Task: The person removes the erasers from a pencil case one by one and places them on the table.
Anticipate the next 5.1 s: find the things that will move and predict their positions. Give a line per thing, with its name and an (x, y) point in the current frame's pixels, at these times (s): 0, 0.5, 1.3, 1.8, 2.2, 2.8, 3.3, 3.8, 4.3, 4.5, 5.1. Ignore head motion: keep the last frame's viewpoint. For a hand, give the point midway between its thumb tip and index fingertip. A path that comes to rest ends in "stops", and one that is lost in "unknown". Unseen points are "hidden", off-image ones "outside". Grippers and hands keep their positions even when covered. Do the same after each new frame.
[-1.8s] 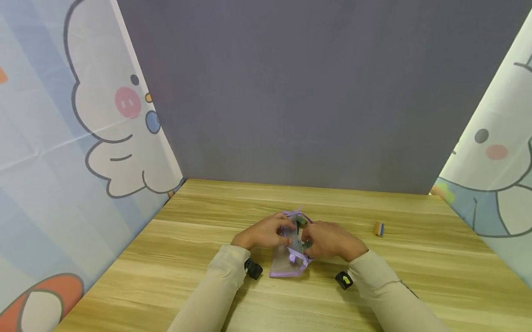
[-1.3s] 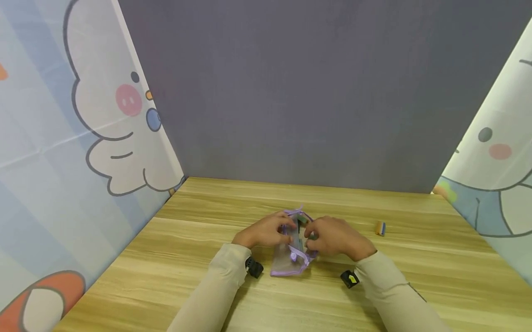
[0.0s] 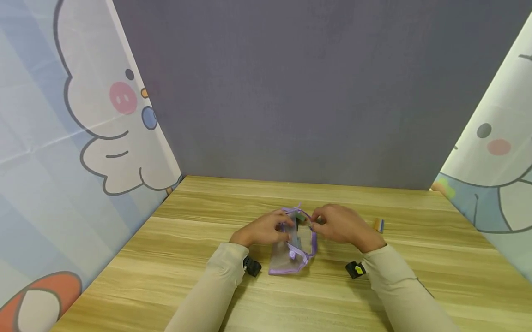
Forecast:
long green eraser: (312, 224) (316, 221) (324, 218) (328, 216) (331, 215) (334, 214) (339, 212) (348, 209) (354, 209) stops
right hand: (312, 228) (318, 225) (324, 219) (330, 217) (332, 215) (337, 214) (341, 211) (349, 207) (354, 206) (355, 206) (357, 209)

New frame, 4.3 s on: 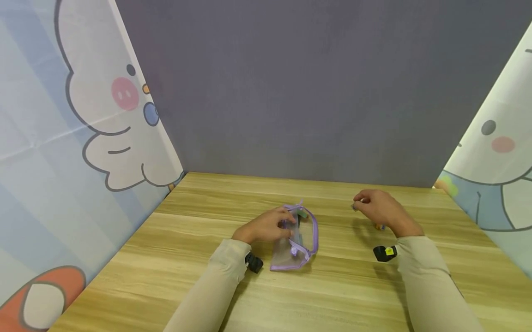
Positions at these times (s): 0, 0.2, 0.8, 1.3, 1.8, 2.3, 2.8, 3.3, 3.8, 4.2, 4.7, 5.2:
long green eraser: (356, 207) (357, 207) (358, 208) (358, 210) (357, 215) (357, 219) (357, 221) (359, 221) stops
right hand: (356, 204) (357, 204) (359, 207) (362, 211) (363, 217) (364, 220) (366, 223) (368, 222) (370, 222) (370, 219) (356, 214) (336, 219)

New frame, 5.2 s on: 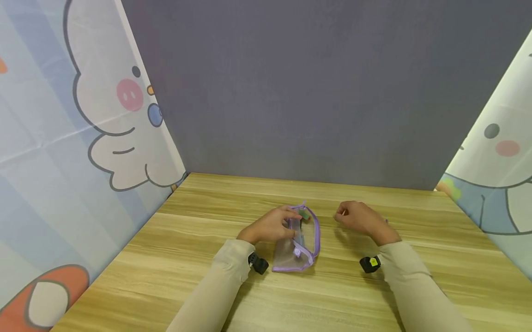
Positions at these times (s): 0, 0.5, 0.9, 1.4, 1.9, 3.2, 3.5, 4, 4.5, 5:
right hand: (338, 220) (322, 227) (314, 235) (310, 239) (310, 240) (308, 237) (306, 240) (302, 244) (302, 244) (300, 247)

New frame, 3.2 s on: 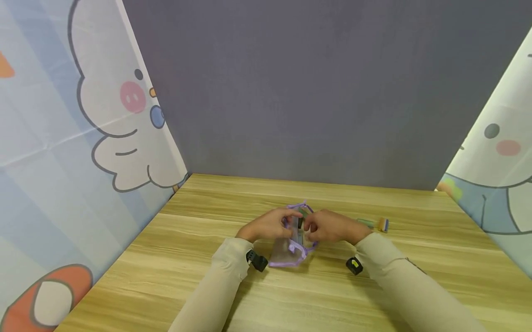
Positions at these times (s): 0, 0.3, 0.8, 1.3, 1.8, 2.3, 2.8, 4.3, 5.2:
right hand: (307, 237) (305, 240) (302, 243) (301, 243) (299, 247) (299, 248) (300, 250) (302, 244) (307, 247)

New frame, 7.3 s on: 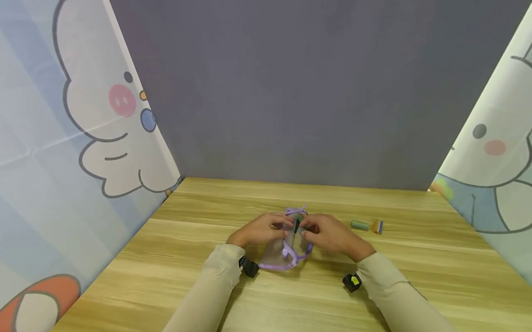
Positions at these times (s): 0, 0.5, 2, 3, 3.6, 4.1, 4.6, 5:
small gray-blue eraser: (303, 231) (308, 224) (331, 219) (342, 221) (344, 223) (345, 224) (351, 225) (355, 227)
right hand: (302, 234) (308, 229) (332, 222) (344, 224) (347, 228) (349, 230) (354, 230) (360, 231)

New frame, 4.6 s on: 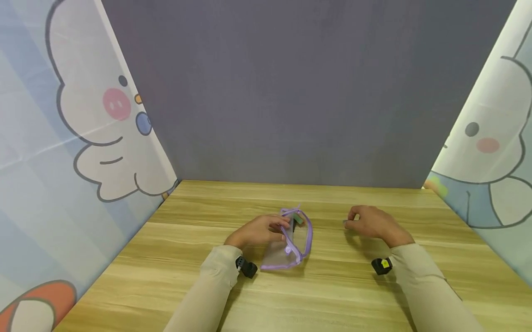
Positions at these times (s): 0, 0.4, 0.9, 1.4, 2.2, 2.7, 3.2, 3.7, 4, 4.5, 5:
small gray-blue eraser: (347, 223) (351, 225) (355, 231) (358, 233) (370, 235) (373, 238) (373, 241) (373, 241) (373, 241) hidden hidden
right hand: (351, 228) (356, 229) (360, 232) (361, 234) (374, 233) (378, 238) (375, 232) (359, 228) (351, 229) (339, 233) (332, 235)

